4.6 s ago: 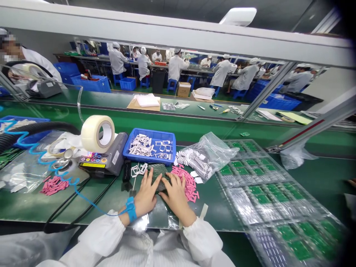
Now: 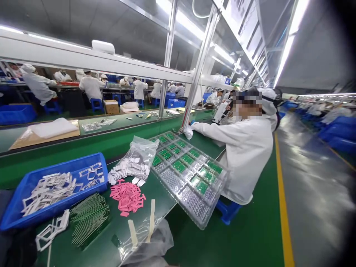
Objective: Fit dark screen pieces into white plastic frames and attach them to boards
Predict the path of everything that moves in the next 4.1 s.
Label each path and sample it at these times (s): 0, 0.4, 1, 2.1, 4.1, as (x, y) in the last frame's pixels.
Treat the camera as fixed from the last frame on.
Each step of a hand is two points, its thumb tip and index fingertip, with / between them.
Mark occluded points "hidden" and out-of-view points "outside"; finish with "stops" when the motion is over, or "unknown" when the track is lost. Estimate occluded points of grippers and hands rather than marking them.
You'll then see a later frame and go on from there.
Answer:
white plastic frame: (46, 237) (46, 237) (46, 237) (46, 237) (52, 233)

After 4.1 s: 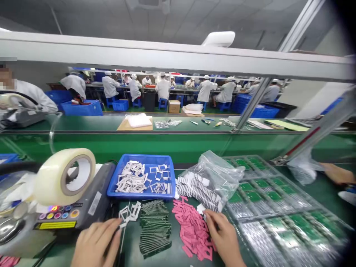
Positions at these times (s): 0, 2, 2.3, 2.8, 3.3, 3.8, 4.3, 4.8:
white plastic frame: (125, 217) hidden hidden hidden outside outside outside outside
right hand: (207, 215)/(203, 214) outside/(117, 266) unknown

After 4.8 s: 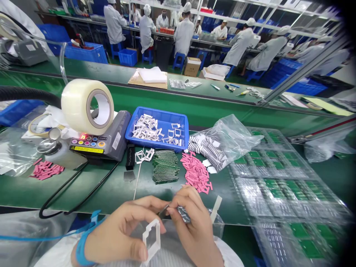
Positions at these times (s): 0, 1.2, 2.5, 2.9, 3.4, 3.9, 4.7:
white plastic frame: (151, 239) (130, 233) (142, 261) (139, 252) (137, 252) (137, 244) (120, 242)
dark screen piece: (164, 211) (158, 219) (155, 222) (151, 219) (149, 220) (147, 216) (144, 221)
left hand: (148, 255)/(167, 234) (121, 235)/(145, 230) outside/(160, 249) outside/(154, 242) outside/(153, 244) outside/(152, 240) (112, 240)/(139, 231)
right hand: (173, 204)/(170, 211) (151, 241)/(154, 209) (163, 207)/(163, 215) (160, 205)/(160, 214) (159, 206)/(157, 216) (158, 203)/(155, 212) (153, 241)/(154, 201)

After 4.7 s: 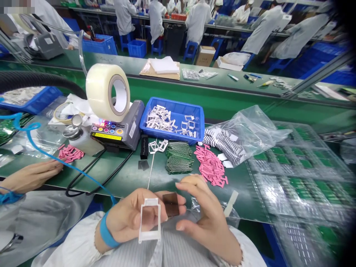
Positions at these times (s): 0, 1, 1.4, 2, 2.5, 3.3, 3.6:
white plastic frame: (150, 221) (173, 232) (169, 206) (170, 198) (169, 220) (166, 225) (165, 220)
dark screen piece: (171, 205) (174, 231) (169, 206) (170, 199) (169, 221) (166, 226) (165, 220)
small white backing sheet: (228, 164) (228, 164) (230, 164) (233, 164) (178, 196) (170, 196) (168, 192)
left hand: (143, 218)/(166, 214) (178, 209)/(187, 238) (166, 199)/(179, 195) (167, 196)/(175, 192) (163, 217)/(179, 211) (161, 230)/(176, 217) (162, 224)/(175, 212)
right hand: (179, 225)/(177, 187) (179, 225)/(162, 221) (215, 181)/(208, 161) (233, 161)/(234, 163) (179, 191)/(175, 184) (172, 188)/(170, 193) (171, 189)/(165, 181)

